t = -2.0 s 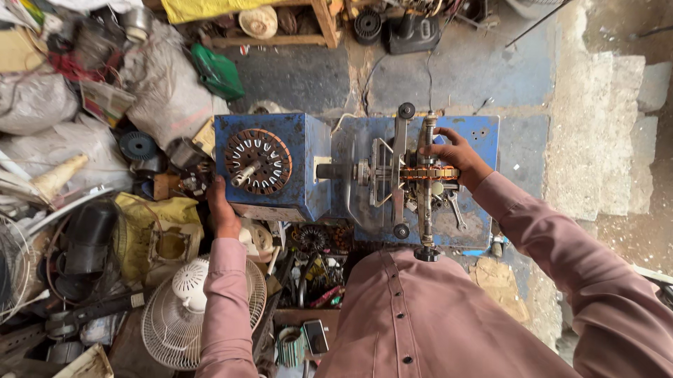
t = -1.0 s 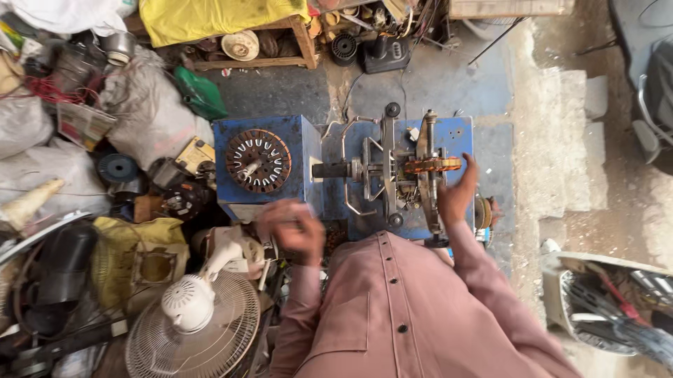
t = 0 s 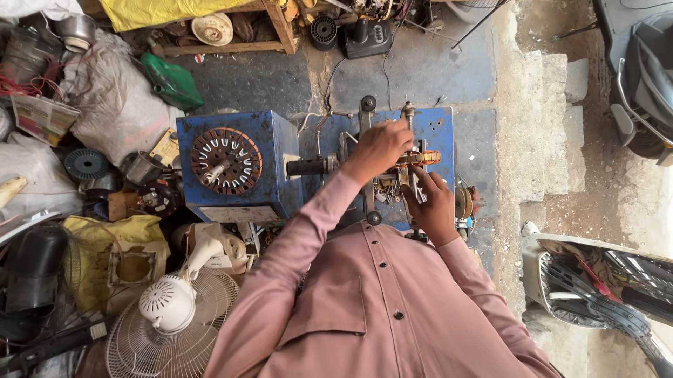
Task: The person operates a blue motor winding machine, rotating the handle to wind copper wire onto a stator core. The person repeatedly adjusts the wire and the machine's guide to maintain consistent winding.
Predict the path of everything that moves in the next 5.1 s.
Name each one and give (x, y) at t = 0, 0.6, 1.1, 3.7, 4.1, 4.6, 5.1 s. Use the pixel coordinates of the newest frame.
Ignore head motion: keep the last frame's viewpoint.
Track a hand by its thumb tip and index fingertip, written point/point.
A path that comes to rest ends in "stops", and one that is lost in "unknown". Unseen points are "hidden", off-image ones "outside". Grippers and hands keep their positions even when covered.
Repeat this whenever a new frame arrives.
copper-wound stator core on a shaft: (416, 159) (413, 157) (418, 155) (401, 149) (398, 148) (396, 151) (392, 156)
left hand: (413, 142)/(404, 145) (409, 131)/(400, 127) (398, 107)/(397, 112) (240, 223)/(245, 216) (296, 214)/(319, 218) (305, 208)/(323, 213) (255, 216)/(260, 214)
right hand: (404, 188)/(412, 166) (448, 151)/(440, 149) (415, 151)/(425, 138) (392, 130)/(396, 121) (391, 131)/(393, 115) (389, 134)/(392, 115) (385, 139)/(386, 121)

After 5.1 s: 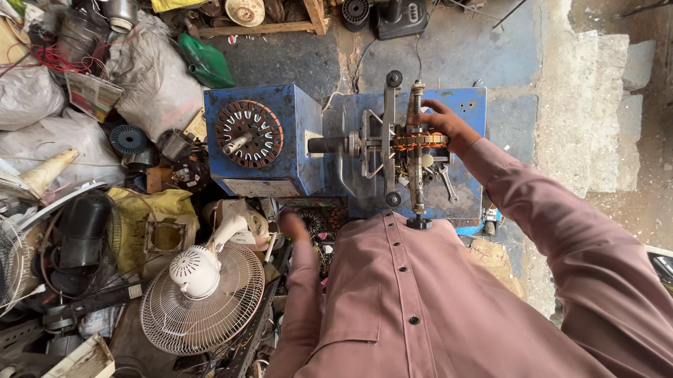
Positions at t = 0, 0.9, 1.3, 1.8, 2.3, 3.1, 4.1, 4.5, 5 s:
left hand: (279, 195)/(284, 195) (204, 162)/(209, 155) (206, 160)/(214, 153) (207, 163)/(214, 155) (204, 160)/(213, 151) (207, 159)/(217, 150) (208, 152)/(221, 144) (208, 155)/(213, 151) (206, 156)/(216, 148)

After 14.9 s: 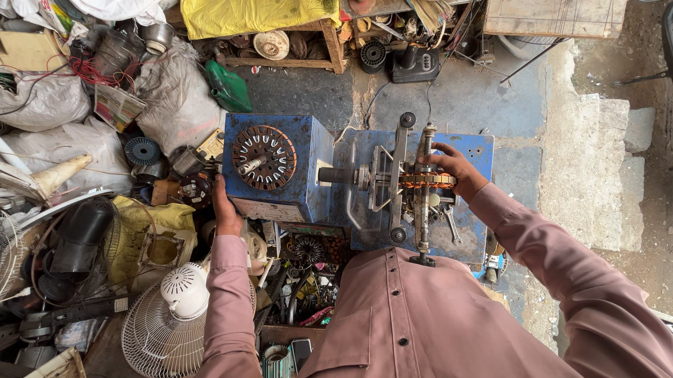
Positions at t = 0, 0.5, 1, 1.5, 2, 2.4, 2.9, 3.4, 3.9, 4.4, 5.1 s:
copper-wound stator core on a shaft: (427, 181) (426, 180) (427, 180) (433, 186) (449, 183) (449, 188) (457, 189) (445, 188) (452, 182) (452, 177) (456, 178)
left hand: (217, 178)/(227, 170) (217, 178)/(226, 169) (216, 177)/(226, 169) (208, 195)/(213, 188) (416, 187)/(409, 177) (443, 217)/(435, 220) (461, 167)/(453, 168) (438, 211)/(442, 208) (436, 178)/(431, 176) (443, 138)/(443, 132) (436, 122)/(431, 131)
right hand: (423, 161)/(427, 145) (423, 161)/(426, 145) (424, 159)/(428, 145) (418, 195)/(449, 164) (441, 188)/(457, 173) (460, 194)/(468, 177) (454, 199)/(462, 180) (467, 175)/(456, 179) (434, 209)/(442, 189) (382, 236)/(382, 211) (473, 169)/(471, 172)

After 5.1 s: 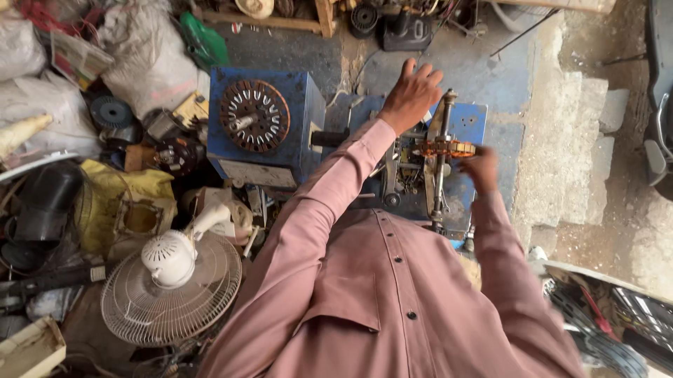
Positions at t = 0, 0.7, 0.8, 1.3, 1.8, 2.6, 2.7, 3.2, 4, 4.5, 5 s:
copper-wound stator core on a shaft: (445, 149) (430, 153) (429, 153) (431, 156) (426, 156) (420, 152) stops
left hand: (429, 90)/(424, 100) (431, 95)/(429, 102) (432, 96)/(431, 100) (406, 178)/(406, 145) (221, 138)/(216, 132) (301, 202)/(306, 211) (293, 197)/(302, 207) (245, 191)/(248, 192) (201, 139)/(206, 134) (202, 144)/(210, 138) (202, 137)/(208, 131)
right hand: (463, 141)/(460, 143) (433, 157)/(425, 147) (428, 158)/(421, 148) (452, 116)/(431, 122) (422, 121)/(428, 124) (414, 131)/(419, 120) (414, 130)/(418, 119) (410, 129)/(418, 119) (410, 130)/(420, 122) stops

